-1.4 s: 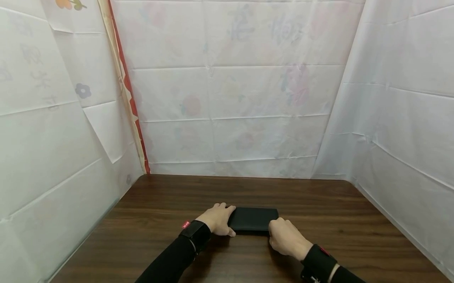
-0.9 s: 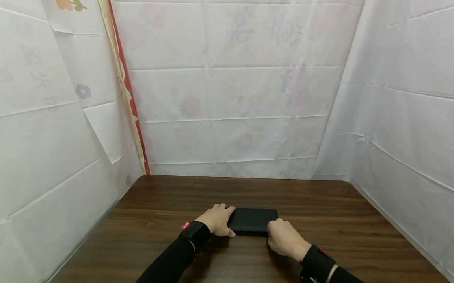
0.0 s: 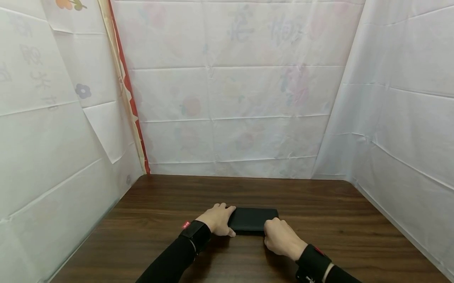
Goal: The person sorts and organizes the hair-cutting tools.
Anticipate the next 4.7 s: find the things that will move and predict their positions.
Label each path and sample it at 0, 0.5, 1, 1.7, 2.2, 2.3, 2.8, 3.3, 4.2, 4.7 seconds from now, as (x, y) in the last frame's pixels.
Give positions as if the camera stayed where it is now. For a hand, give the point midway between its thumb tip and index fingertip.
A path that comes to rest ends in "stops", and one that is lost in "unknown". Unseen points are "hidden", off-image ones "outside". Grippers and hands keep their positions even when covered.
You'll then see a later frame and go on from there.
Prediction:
right hand: (264, 238) (264, 237) (261, 236) (259, 236) (258, 238) (258, 238) (254, 240) (253, 239) (246, 242) (245, 241)

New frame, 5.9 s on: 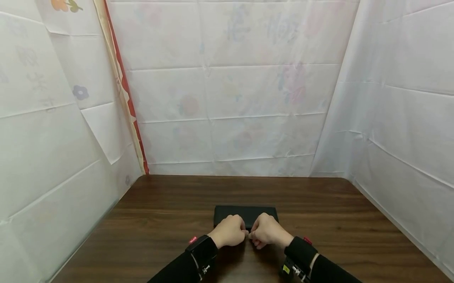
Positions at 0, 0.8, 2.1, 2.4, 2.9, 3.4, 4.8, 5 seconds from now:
right hand: (244, 239) (245, 240) (247, 221) stops

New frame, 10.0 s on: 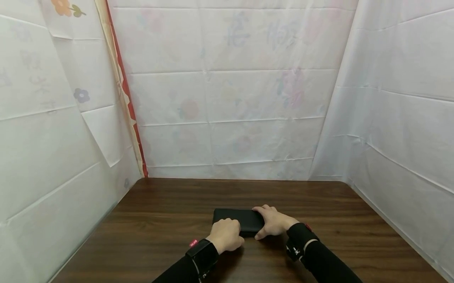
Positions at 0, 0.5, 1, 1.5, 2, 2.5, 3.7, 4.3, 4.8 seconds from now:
left hand: (234, 242) (232, 242) (230, 241) (229, 241) (229, 241) (227, 242) (227, 243) stops

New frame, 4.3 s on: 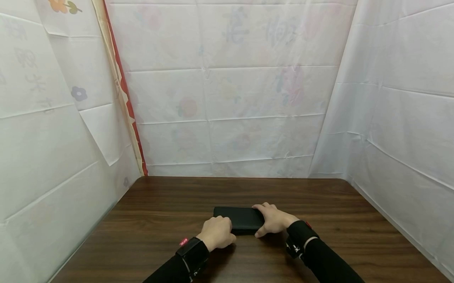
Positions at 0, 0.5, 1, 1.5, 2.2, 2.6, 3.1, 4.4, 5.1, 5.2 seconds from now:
left hand: (225, 241) (224, 241) (222, 241) (221, 241) (216, 240) (216, 240) (215, 240) (213, 240) stops

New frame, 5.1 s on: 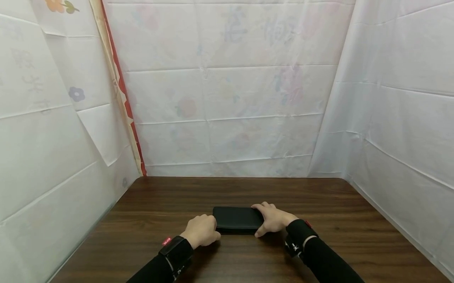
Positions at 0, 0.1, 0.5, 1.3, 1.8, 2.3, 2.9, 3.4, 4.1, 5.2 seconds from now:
left hand: (209, 239) (209, 238) (207, 238) (204, 235) (205, 235) (204, 234) (203, 232) (203, 231) stops

